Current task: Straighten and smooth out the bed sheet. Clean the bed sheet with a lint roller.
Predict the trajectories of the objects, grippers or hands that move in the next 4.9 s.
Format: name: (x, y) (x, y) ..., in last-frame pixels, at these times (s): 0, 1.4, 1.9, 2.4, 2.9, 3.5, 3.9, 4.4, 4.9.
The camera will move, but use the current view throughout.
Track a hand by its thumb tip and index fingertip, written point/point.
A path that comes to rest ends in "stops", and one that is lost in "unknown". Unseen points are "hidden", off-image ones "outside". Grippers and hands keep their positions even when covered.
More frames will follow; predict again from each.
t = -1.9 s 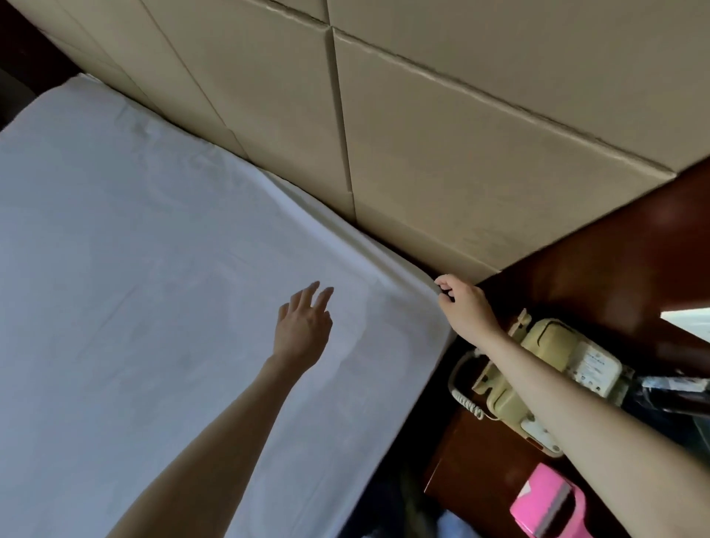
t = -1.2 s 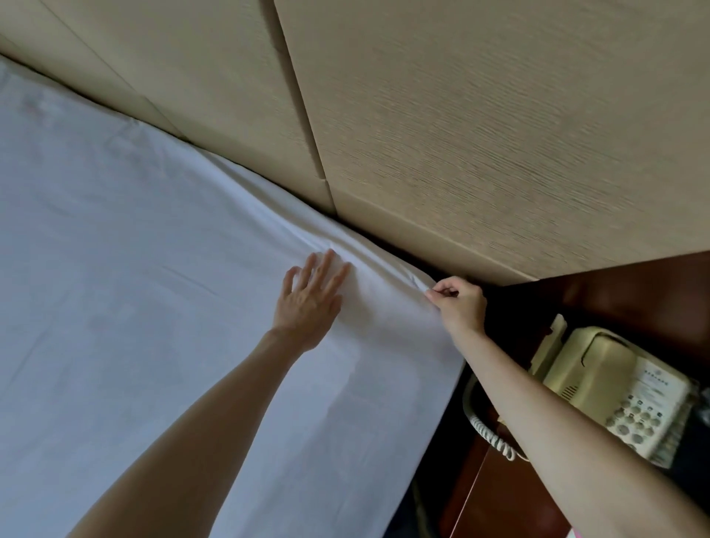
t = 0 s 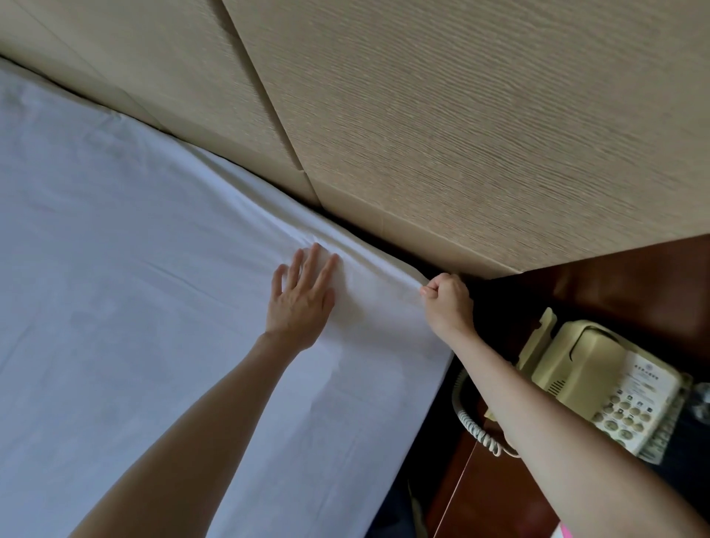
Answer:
pink plastic roller cover: outside outside (548, 522) outside hidden hidden hidden outside outside
white bed sheet: (189, 327) (145, 329) stops
left hand: (329, 287)/(330, 256) outside outside outside unknown
right hand: (429, 288)/(428, 297) outside outside outside unknown

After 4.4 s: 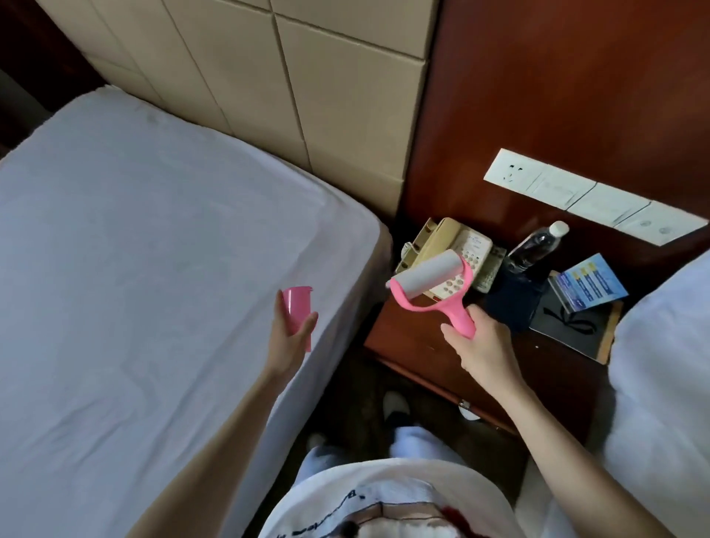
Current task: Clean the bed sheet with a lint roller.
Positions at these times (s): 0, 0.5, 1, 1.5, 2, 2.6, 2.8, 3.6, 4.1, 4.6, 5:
pink lint roller: (440, 291) (498, 304) (505, 310) (485, 281) (401, 262) (188, 434) outside outside outside outside outside
pink plastic roller cover: (297, 310) (374, 315) (424, 319) (422, 328) (422, 328) (422, 328) (422, 328) hidden hidden hidden hidden
left hand: (313, 314)/(278, 290) (390, 327)/(361, 309) (431, 336)/(408, 307) (410, 304)/(384, 286) (304, 337)/(294, 323) outside outside outside outside outside outside
right hand: (446, 328)/(459, 335) (490, 328)/(498, 335) (497, 330)/(503, 340) (481, 308)/(489, 316) (411, 294)/(424, 296) (221, 454)/(234, 457) outside outside outside outside outside

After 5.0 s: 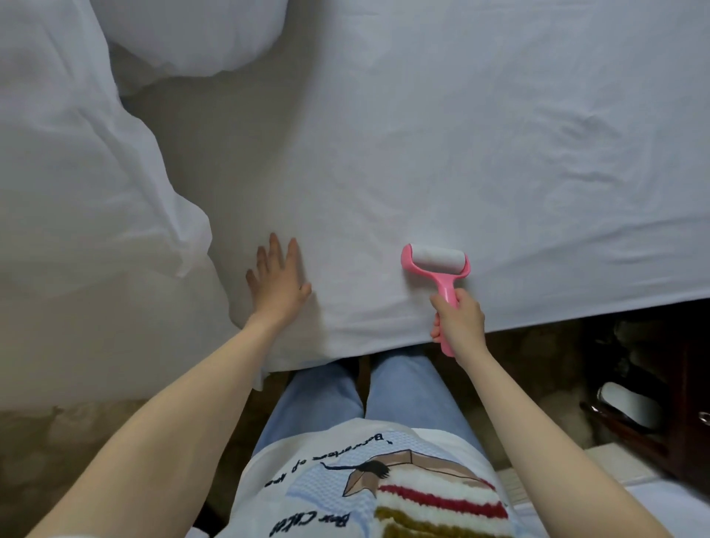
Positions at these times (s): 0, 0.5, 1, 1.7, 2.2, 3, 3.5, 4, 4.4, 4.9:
pink lint roller: (440, 276) (442, 212) (451, 107) (431, 187) (418, 109) (437, 279) (393, 137) (433, 265) (334, 170) (396, 281)
left hand: (306, 282)/(289, 239) (349, 279)/(296, 228) (352, 276)/(293, 227) (351, 276)/(293, 226) (335, 276)/(300, 235) (325, 314)/(302, 280) (316, 306)/(294, 275) (312, 310)/(294, 276) (299, 307)/(285, 280) (298, 311)/(287, 285)
right hand: (436, 297)/(438, 306) (436, 229)/(438, 239) (445, 129)/(447, 137) (427, 203)/(432, 223) (413, 122)/(417, 140) (437, 290)/(440, 313) (392, 150)/(402, 163) (436, 279)/(443, 300) (345, 169)/(355, 200) (408, 302)/(406, 315)

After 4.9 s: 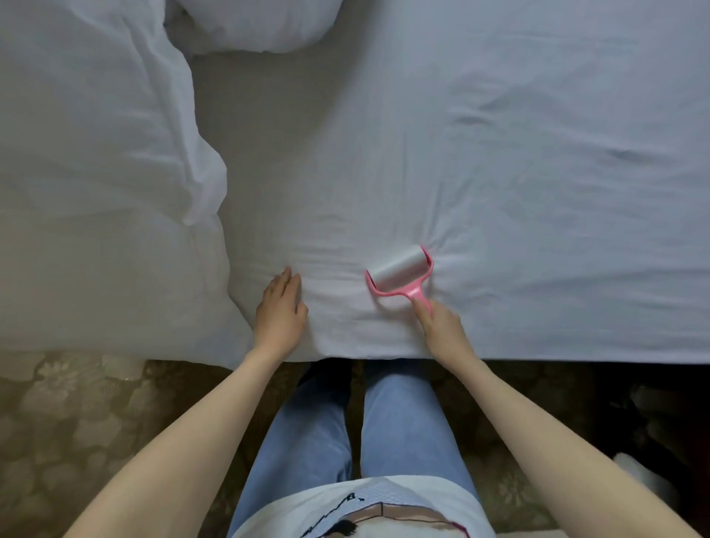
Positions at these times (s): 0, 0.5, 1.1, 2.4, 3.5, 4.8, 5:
pink lint roller: (406, 283) (359, 199) (418, 304) (499, 356) (519, 270) (655, 140) (618, 189)
left hand: (299, 297)/(293, 269) (293, 305)/(290, 281) (297, 306)/(293, 279) (342, 303)/(346, 271) (380, 262)/(374, 234) (413, 239)/(401, 209) (413, 240)/(403, 208)
right hand: (416, 306)/(412, 321) (364, 209)/(370, 228) (428, 317)/(431, 341) (504, 369)/(479, 399) (521, 274)/(493, 302) (642, 144)/(624, 165) (601, 195)/(593, 215)

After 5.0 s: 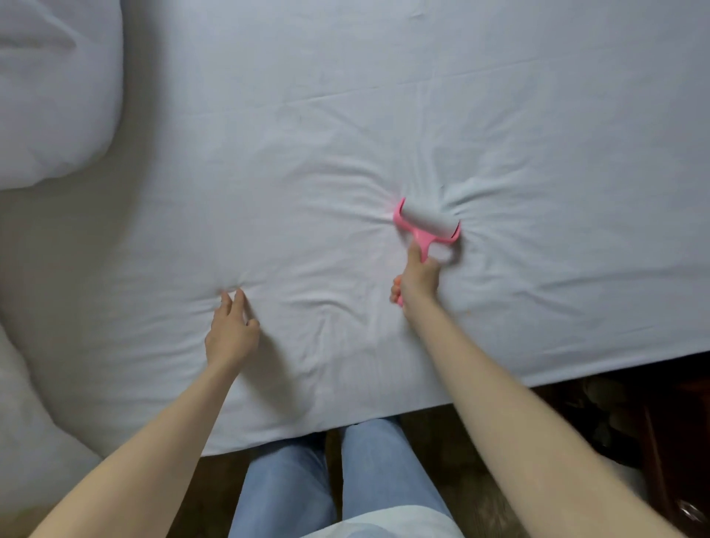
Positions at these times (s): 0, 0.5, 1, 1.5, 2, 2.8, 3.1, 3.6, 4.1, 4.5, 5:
pink lint roller: (425, 233) (407, 273) (437, 209) (423, 380) (409, 259) (434, 414) (430, 408) (364, 234) (370, 374) (391, 420) (317, 283)
left hand: (247, 322)/(236, 289) (244, 324)/(238, 289) (238, 323)/(236, 289) (243, 330)/(239, 295) (244, 334)/(241, 298) (245, 337)/(242, 302) (242, 340)/(242, 304) (235, 351)/(234, 319) (232, 362)/(230, 328) (233, 365)/(232, 328) (215, 381)/(213, 346)
right hand: (413, 240)/(409, 263) (395, 285)/(387, 306) (428, 213)/(421, 238) (424, 399)/(424, 430) (405, 268)/(407, 295) (441, 438)/(446, 475) (438, 430)/(441, 466) (359, 247)/(368, 278) (375, 395)/(381, 427) (398, 443)/(403, 476) (314, 295)/(327, 318)

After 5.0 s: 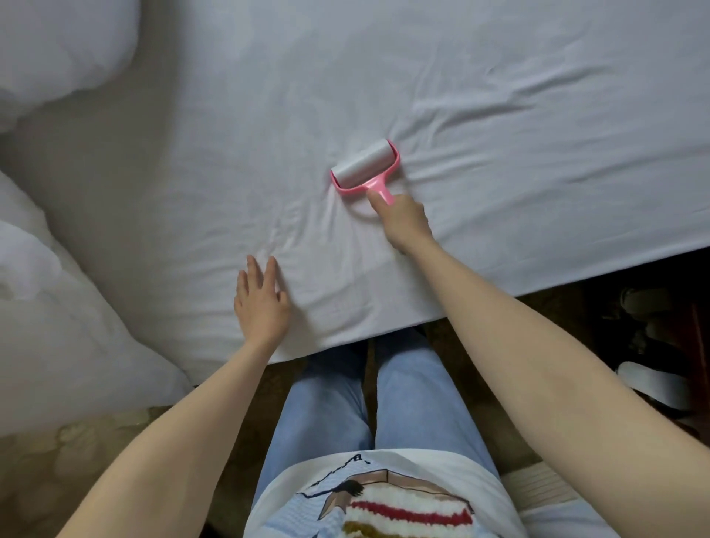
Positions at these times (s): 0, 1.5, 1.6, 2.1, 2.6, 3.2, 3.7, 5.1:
pink lint roller: (371, 177) (361, 161) (360, 166) (343, 91) outside outside outside outside
left hand: (275, 290)/(268, 258) (260, 254)/(252, 223) (259, 248)/(249, 217) (247, 181)/(231, 151) (242, 92)/(221, 63) outside outside outside
right hand: (370, 188)/(381, 217) (356, 173)/(364, 200) (357, 187)/(367, 211) (340, 102)/(353, 133) outside/(327, 3) outside outside outside

